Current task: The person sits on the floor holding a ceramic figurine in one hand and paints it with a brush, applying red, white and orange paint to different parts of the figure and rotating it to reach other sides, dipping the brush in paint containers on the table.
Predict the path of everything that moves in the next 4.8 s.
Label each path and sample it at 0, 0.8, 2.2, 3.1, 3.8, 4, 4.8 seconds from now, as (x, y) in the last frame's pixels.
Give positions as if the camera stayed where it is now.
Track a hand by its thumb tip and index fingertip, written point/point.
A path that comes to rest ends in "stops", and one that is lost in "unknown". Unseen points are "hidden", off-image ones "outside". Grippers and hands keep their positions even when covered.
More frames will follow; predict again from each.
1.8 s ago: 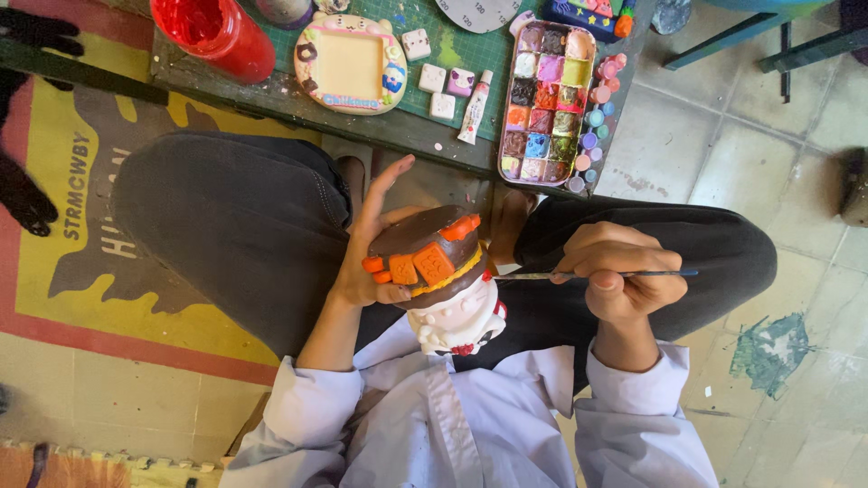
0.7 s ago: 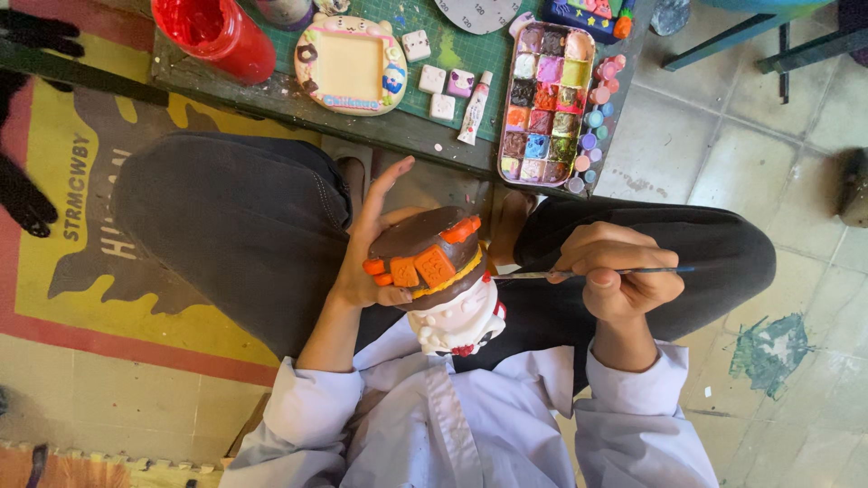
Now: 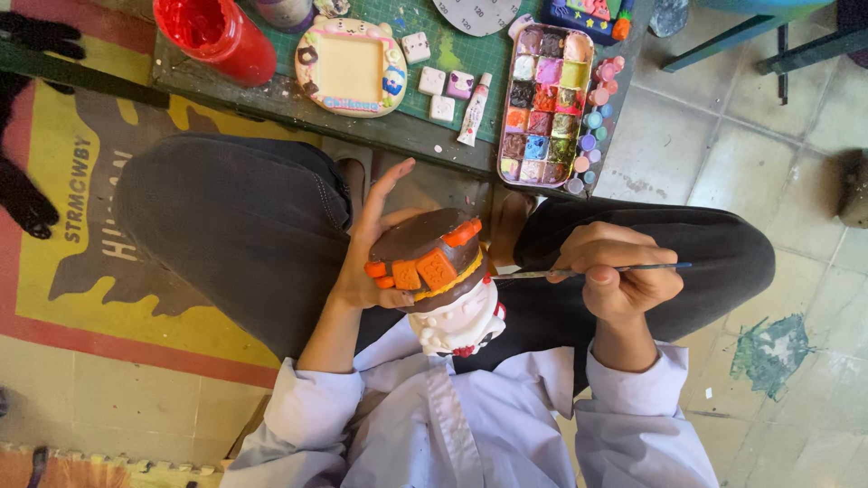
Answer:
ceramic lion-dance figurine with brown base: (439, 281) (401, 112) outside (295, 51) (483, 100) (498, 89) (491, 57)
thin blue-handled paintbrush: (590, 271) outside hidden outside (701, 154) (697, 160) (533, 175)
left hand: (418, 295)/(405, 163) (369, 154)/outside (205, 52)/outside (270, 110)/outside (443, 70)/outside (498, 89)/outside (520, 90)/outside
right hand: (602, 278)/(582, 255) outside/(762, 10) outside outside (781, 144)/(723, 156) (796, 149)/(742, 155) (526, 209)/(544, 167)

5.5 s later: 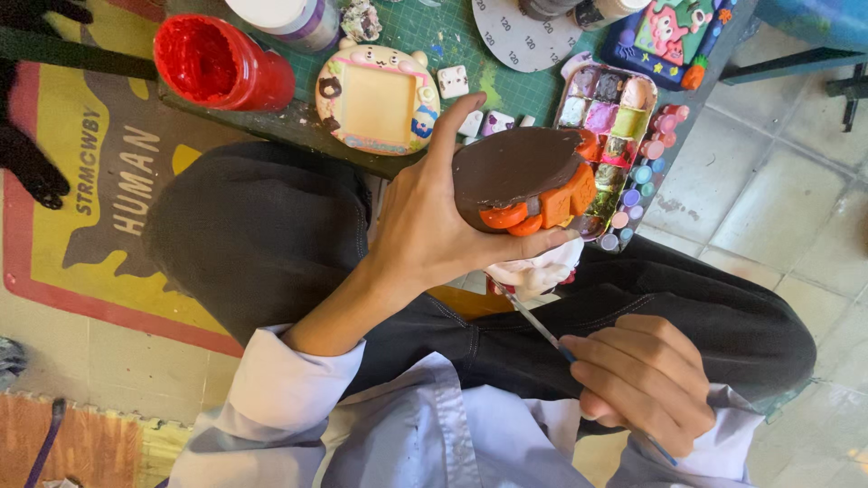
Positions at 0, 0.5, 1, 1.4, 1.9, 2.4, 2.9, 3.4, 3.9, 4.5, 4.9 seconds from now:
ceramic lion-dance figurine with brown base: (526, 206) (523, 208) (519, 207) (517, 207) (516, 265) (517, 291) (503, 308) stops
thin blue-handled paintbrush: (570, 355) (557, 343) (556, 347) (554, 345) (717, 333) (706, 363) (700, 344) (688, 347) (683, 349) (666, 369) (674, 389)
left hand: (557, 244)/(479, 95) (552, 242)/(475, 95) (548, 241)/(469, 93) (546, 239)/(469, 94) (505, 291)/(503, 125) (491, 299)/(503, 142) (475, 325)/(512, 157) (466, 327)/(508, 159) (467, 328)/(508, 160) (474, 324)/(511, 161) (475, 323)/(510, 158)
right hand: (572, 405)/(585, 356) (551, 361)/(561, 336) (555, 374)/(566, 346) (551, 371)/(561, 342) (800, 365)/(744, 334) (777, 399)/(732, 354) (758, 355)/(737, 335) (742, 366)/(724, 343) (731, 370)/(710, 339) (747, 418)/(717, 368) (711, 440)/(685, 384)

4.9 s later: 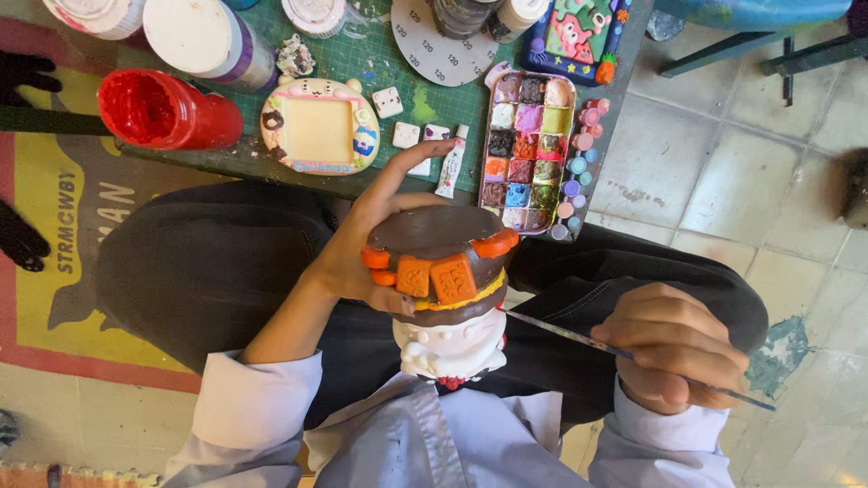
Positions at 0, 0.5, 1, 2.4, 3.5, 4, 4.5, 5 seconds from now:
ceramic lion-dance figurine with brown base: (443, 294) (445, 301) (447, 302) (442, 297) (443, 292) (457, 263) (457, 259) (458, 268)
thin blue-handled paintbrush: (635, 358) (624, 339) (622, 334) (631, 321) (591, 369) (571, 369) (572, 357) (587, 360)
left hand: (411, 311)/(437, 141) (424, 326)/(452, 151) (424, 328)/(448, 156) (409, 303)/(439, 148) (414, 300)/(438, 143) (446, 284)/(414, 136) (448, 284)/(396, 142) (447, 297)/(406, 151)
right hand: (675, 405)/(648, 352) (661, 371)/(637, 331) (646, 358)/(627, 320) (685, 349)/(662, 310) (603, 433)/(610, 374) (546, 417)/(590, 366) (549, 405)/(587, 353) (575, 404)/(594, 350)

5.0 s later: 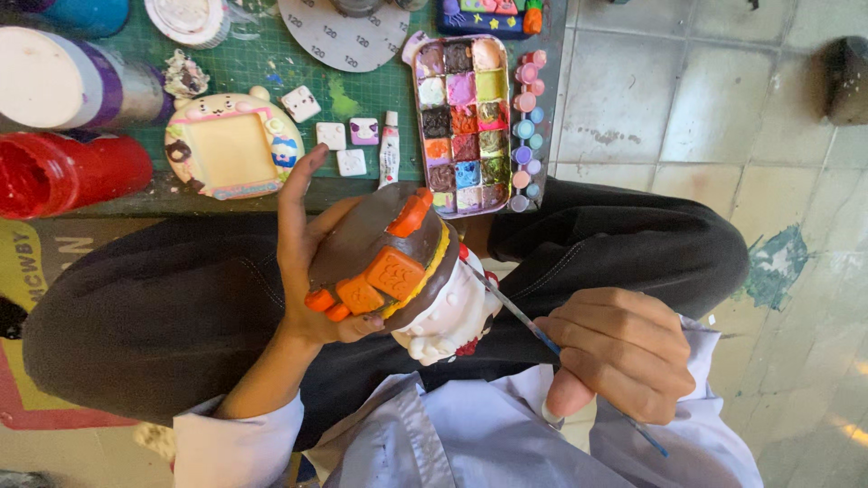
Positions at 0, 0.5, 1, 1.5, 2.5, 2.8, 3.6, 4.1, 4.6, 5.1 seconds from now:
ceramic lion-dance figurine with brown base: (404, 274) (406, 275) (404, 278) (404, 280) (404, 280) (402, 281) (392, 335) (391, 311) (422, 274) (421, 276)
thin blue-handled paintbrush: (559, 352) (558, 351) (566, 340) (575, 341) (571, 339) (592, 342) (645, 349) (620, 339) (681, 212) (582, 258)
left hand: (391, 314)/(323, 150) (397, 319)/(335, 152) (385, 315)/(320, 158) (388, 317)/(321, 156) (386, 320)/(322, 154) (380, 312)/(327, 152) (312, 298)/(426, 211) (354, 309)/(448, 213) (384, 305)/(355, 167) (388, 303)/(329, 207)
right hand: (549, 410)/(568, 337) (541, 404)/(563, 333) (547, 379)/(569, 327) (565, 395)/(576, 324) (557, 378)/(571, 323) (600, 353)/(601, 330) (734, 388)/(674, 332) (695, 371)/(639, 326) (753, 255)/(702, 235) (607, 305)/(591, 271)

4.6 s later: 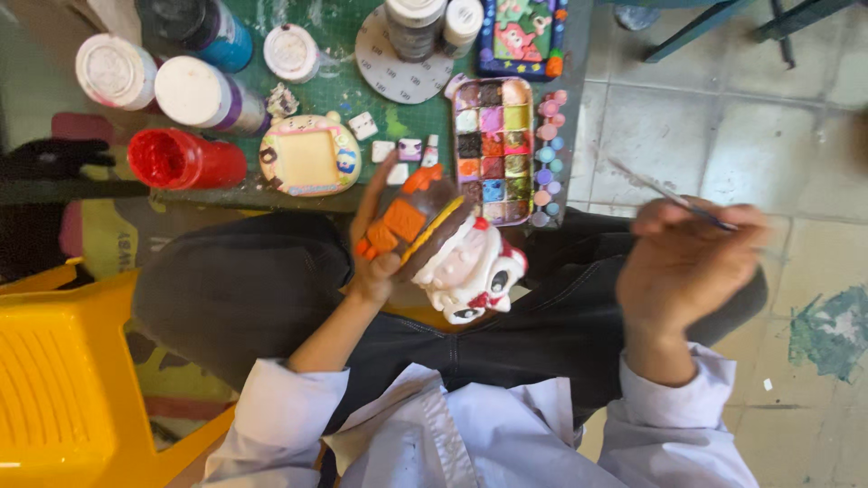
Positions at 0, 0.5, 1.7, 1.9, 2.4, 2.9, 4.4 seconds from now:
ceramic lion-dance figurine with brown base: (441, 247) (441, 253) (493, 313) (491, 315) (506, 316) (493, 316) (424, 294)
thin blue-handled paintbrush: (685, 203) (583, 233) (634, 237) (626, 233) (616, 241) (595, 230) (556, 427)
left hand: (404, 260)/(393, 157) (409, 265)/(369, 192) (432, 367)/(447, 283) (416, 367)/(448, 289) (476, 381)/(435, 283) (479, 377)/(441, 281) (451, 340)/(346, 217)
right hand: (756, 241)/(707, 225) (606, 275)/(594, 247) (632, 348)/(612, 300) (622, 322)/(612, 285) (653, 308)/(611, 243) (671, 315)/(603, 208) (539, 471)/(552, 412)

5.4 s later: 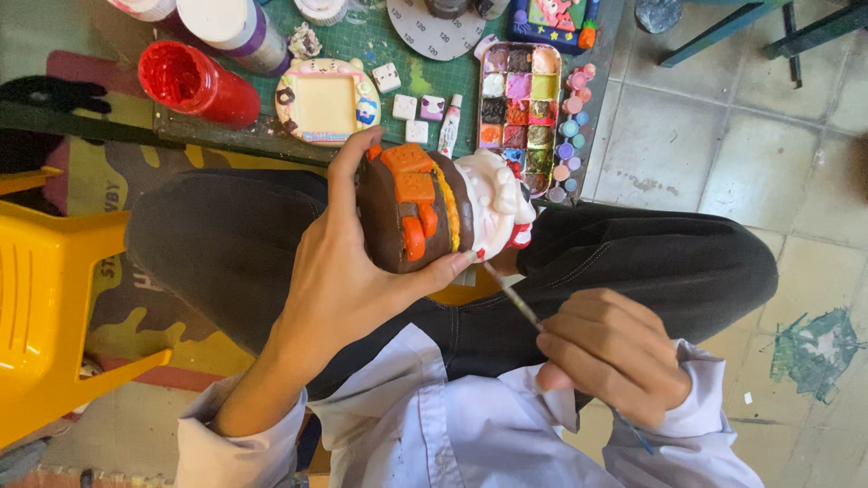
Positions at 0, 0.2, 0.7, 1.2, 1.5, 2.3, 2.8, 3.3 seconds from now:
ceramic lion-dance figurine with brown base: (445, 207) (444, 213) (435, 258) (427, 261) stops
thin blue-handled paintbrush: (559, 346) (579, 354) (590, 386) (587, 370) (581, 374) (581, 379) (579, 382) (577, 384)
left hand: (462, 259)/(368, 125) (455, 273)/(363, 136) (455, 326)/(329, 250) (449, 329)/(310, 258) (450, 325)/(310, 250) stops
right hand: (532, 382)/(553, 332) (562, 402)/(575, 339) (604, 452)/(590, 371) (600, 428)/(582, 361) (586, 430)/(573, 356) (581, 433)/(572, 363) stops

